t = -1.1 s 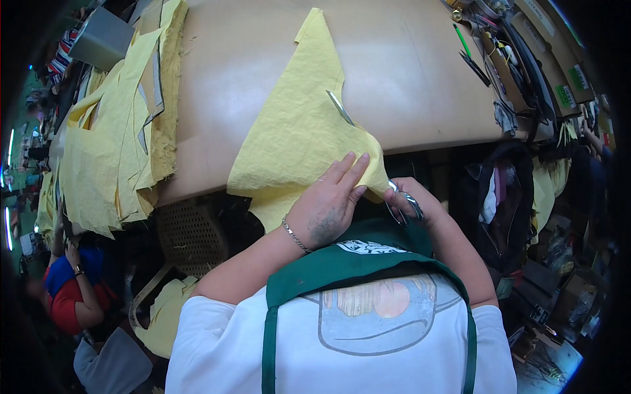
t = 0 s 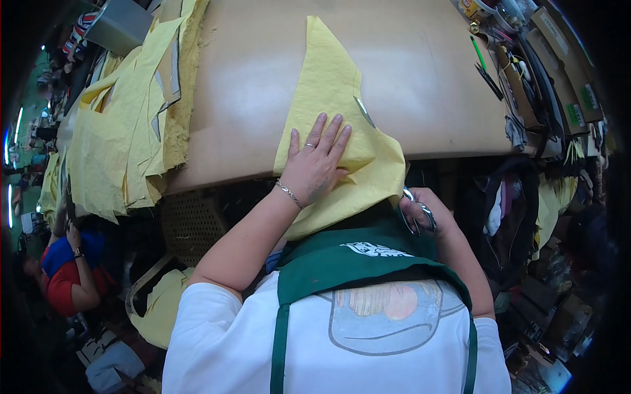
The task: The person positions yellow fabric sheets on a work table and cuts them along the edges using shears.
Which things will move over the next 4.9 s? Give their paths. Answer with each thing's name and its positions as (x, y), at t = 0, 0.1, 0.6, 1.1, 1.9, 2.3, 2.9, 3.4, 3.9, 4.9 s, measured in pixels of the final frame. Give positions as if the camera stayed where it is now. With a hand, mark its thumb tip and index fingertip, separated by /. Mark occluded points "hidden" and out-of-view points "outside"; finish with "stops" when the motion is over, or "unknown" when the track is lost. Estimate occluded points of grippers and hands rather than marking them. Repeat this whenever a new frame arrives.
yellow fabric piece: (335, 110) (333, 110) (323, 133) (325, 135) (330, 139) (335, 144) (335, 148) (336, 151) (334, 149) (330, 152)
large metal shears: (394, 167) (393, 166) (387, 176) (385, 173) (390, 181) (391, 177) (394, 178) (394, 180) (391, 174) (381, 162)
left hand: (343, 171)/(346, 129) (339, 167)/(345, 131) (332, 186)/(351, 155) unknown
right hand: (402, 202)/(406, 214) (400, 203)/(407, 215) (401, 216)/(409, 223) (402, 206)/(408, 216) (396, 221)/(410, 226) (399, 217)/(400, 222) (411, 218)/(414, 221) (402, 222)/(411, 225) (400, 212)/(403, 218) (405, 194)/(393, 212)

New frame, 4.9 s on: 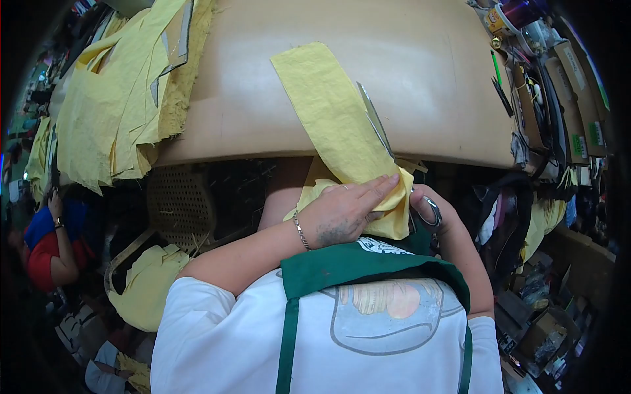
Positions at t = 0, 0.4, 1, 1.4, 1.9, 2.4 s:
large metal shears: (393, 158) (389, 155) (392, 159) (393, 160) (393, 160) (384, 145)
left hand: (374, 215)/(396, 178) (368, 225)/(390, 192) (359, 225)/(393, 190) (360, 226)/(394, 193) (362, 230)/(390, 198) (359, 237)/(391, 209)
right hand: (417, 194)/(397, 210) (402, 187)/(392, 201) (406, 197)/(395, 204) (402, 198)/(397, 208) (402, 195)/(402, 213) (385, 177)/(388, 193)

